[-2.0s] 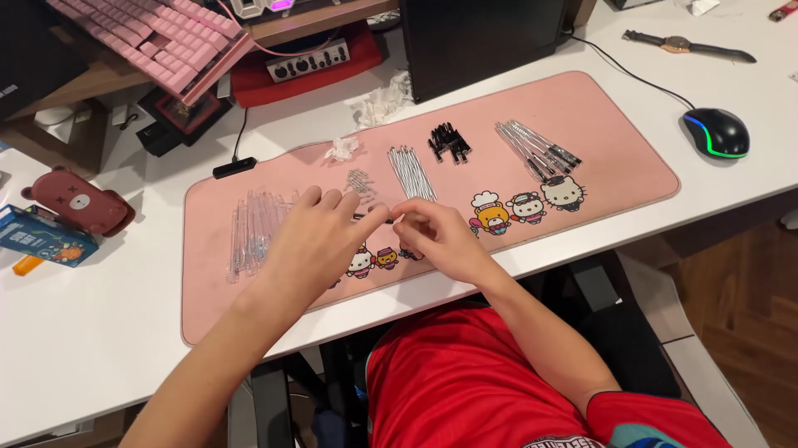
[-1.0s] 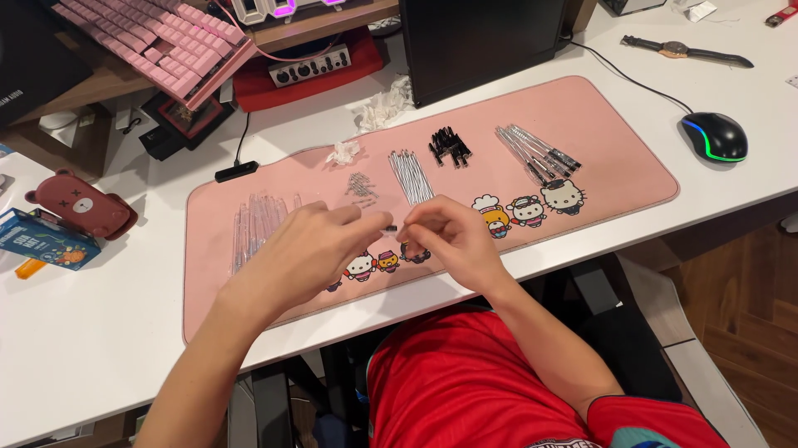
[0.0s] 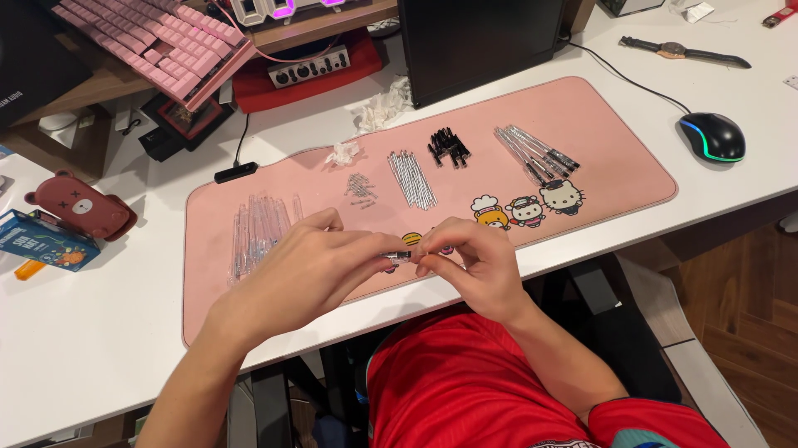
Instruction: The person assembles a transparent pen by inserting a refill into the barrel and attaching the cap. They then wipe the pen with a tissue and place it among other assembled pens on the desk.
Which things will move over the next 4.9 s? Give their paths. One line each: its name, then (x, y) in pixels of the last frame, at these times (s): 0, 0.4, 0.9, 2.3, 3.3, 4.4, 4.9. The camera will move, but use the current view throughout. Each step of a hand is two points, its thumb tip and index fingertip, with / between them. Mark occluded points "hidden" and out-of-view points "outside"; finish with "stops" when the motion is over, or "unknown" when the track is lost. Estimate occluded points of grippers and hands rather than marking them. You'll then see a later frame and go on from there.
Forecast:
transparent pen with black end: (394, 255) (396, 255) (401, 246) (362, 206) (354, 195) (303, 180) (294, 165)
left hand: (389, 269)/(405, 249) (394, 271)/(406, 253) (397, 257)/(399, 248) (371, 211)/(370, 206) (369, 216)/(371, 188) (378, 212)/(367, 209) (378, 211)/(367, 213)
right hand: (422, 255)/(424, 251) (421, 256)/(424, 250) (417, 246)/(418, 239) (400, 210)/(387, 203) (392, 208)/(390, 200) (395, 220)/(393, 211) (394, 223)/(392, 213)

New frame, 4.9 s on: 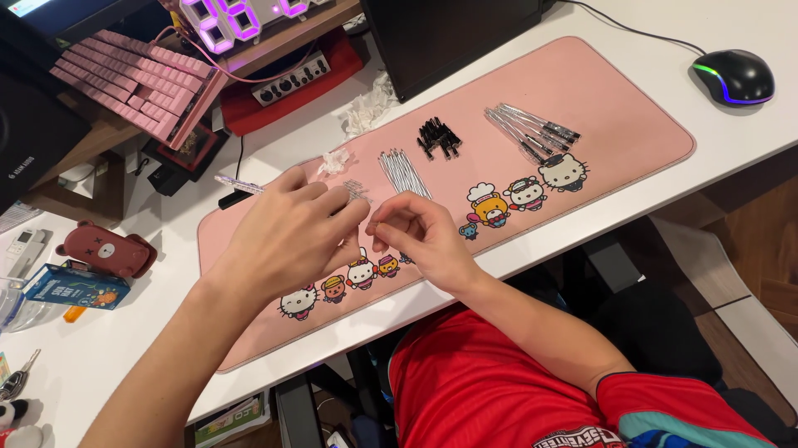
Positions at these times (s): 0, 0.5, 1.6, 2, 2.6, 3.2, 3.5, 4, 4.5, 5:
transparent pen with black end: (259, 190) (263, 197) (287, 211) (283, 216) (377, 238) (342, 250) (325, 235) (334, 230) (338, 232) (341, 237)
left hand: (353, 222)/(343, 225) (364, 224)/(350, 226) (374, 231)/(365, 229) (367, 231)/(360, 230) (354, 240)/(361, 240) (369, 253)/(379, 233) (347, 235)/(360, 215) (357, 232)/(372, 219) (364, 231)/(372, 216) (364, 241)/(363, 215)
right hand: (376, 229)/(373, 220) (374, 227)/(373, 219) (394, 224)/(382, 221) (380, 234)/(375, 228) (385, 237)/(380, 234) (387, 232)/(386, 230) (376, 217)/(369, 209) (378, 211)/(371, 205) (382, 211)/(363, 211) (375, 230)/(375, 218)

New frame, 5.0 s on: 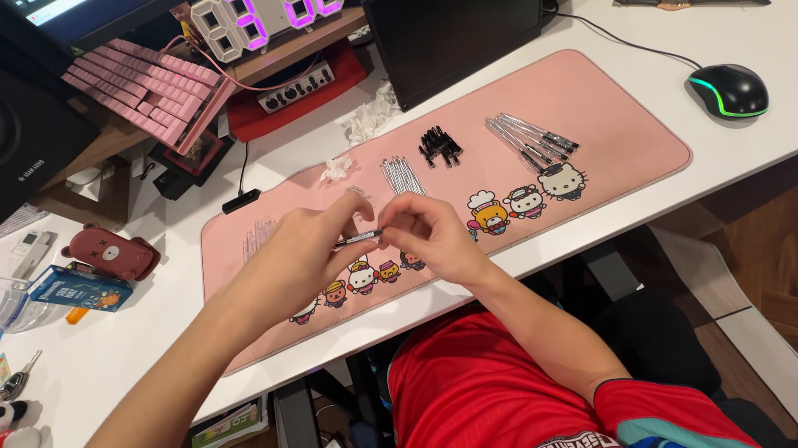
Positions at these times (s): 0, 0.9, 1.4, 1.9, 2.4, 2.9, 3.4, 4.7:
transparent pen with black end: (344, 241) (354, 224) (356, 231) (352, 236) (349, 236) (349, 230) (352, 228) (333, 227)
left hand: (367, 246)/(367, 221) (342, 230)/(346, 228) (348, 239)/(348, 234) (342, 240)/(347, 243) (344, 244)/(347, 236) (327, 241)/(332, 233) (328, 239)/(333, 241) (303, 241)/(307, 240)
right hand: (378, 235)/(378, 224) (403, 206)/(391, 213) (402, 202)/(393, 217) (399, 212)/(389, 224) (410, 197)/(398, 209) (421, 188)/(408, 198) (426, 186)/(413, 195) (417, 198)/(409, 191)

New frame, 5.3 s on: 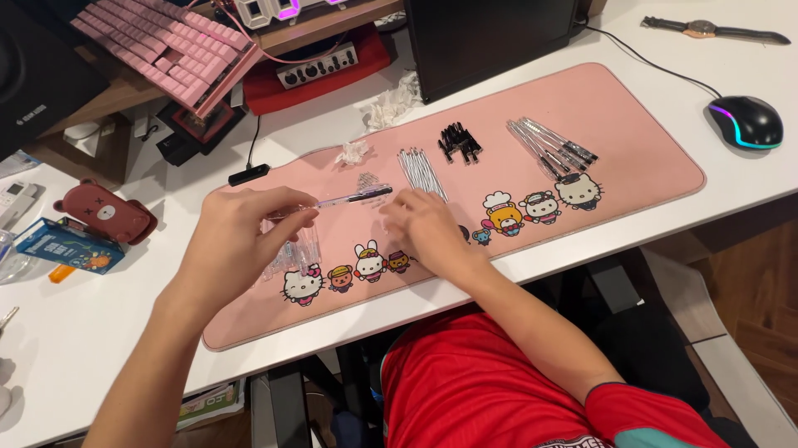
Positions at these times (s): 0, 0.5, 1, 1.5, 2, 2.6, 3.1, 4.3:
transparent pen with black end: (327, 203) (339, 207) (344, 209) (342, 208) (342, 208) (344, 213) (311, 214) (344, 238)
left hand: (301, 212)/(316, 207) (319, 217)/(332, 211) (323, 221)/(335, 219) (325, 220)/(334, 214) (321, 218)/(332, 215) (326, 223)/(334, 219) (298, 227)/(306, 222) (333, 254)/(337, 246)
right hand: (388, 229)/(387, 226) (409, 174)/(407, 206) (412, 173)/(410, 204) (409, 177)/(401, 196) (410, 186)/(400, 186) (411, 190)/(403, 192) (384, 233)/(384, 229) (397, 207)/(403, 205)

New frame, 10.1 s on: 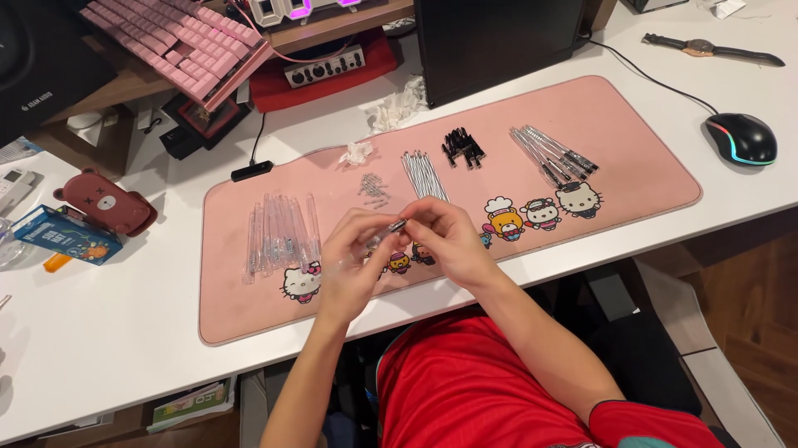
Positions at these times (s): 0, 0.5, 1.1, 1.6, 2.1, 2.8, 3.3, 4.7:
transparent pen with black end: (365, 244) (342, 254) (336, 251) (344, 271) (336, 261) (343, 233) (343, 213) (349, 217)
small white pen end cap: hidden hidden (408, 230) (421, 267) (417, 247) (417, 208) hidden hidden
left hand: (394, 235)/(397, 217) (388, 233)/(391, 228) (375, 236)/(379, 233) (384, 262)/(391, 255) (386, 248)/(390, 243) (409, 215)/(404, 207) (413, 212)/(403, 205) (415, 220)/(413, 210)
right hand: (404, 224)/(399, 219) (408, 224)/(403, 217) (412, 228)/(409, 222) (422, 265)/(423, 258) (419, 244)/(422, 238) (415, 218)/(413, 206) (416, 216)/(420, 206) (426, 217)/(425, 220)

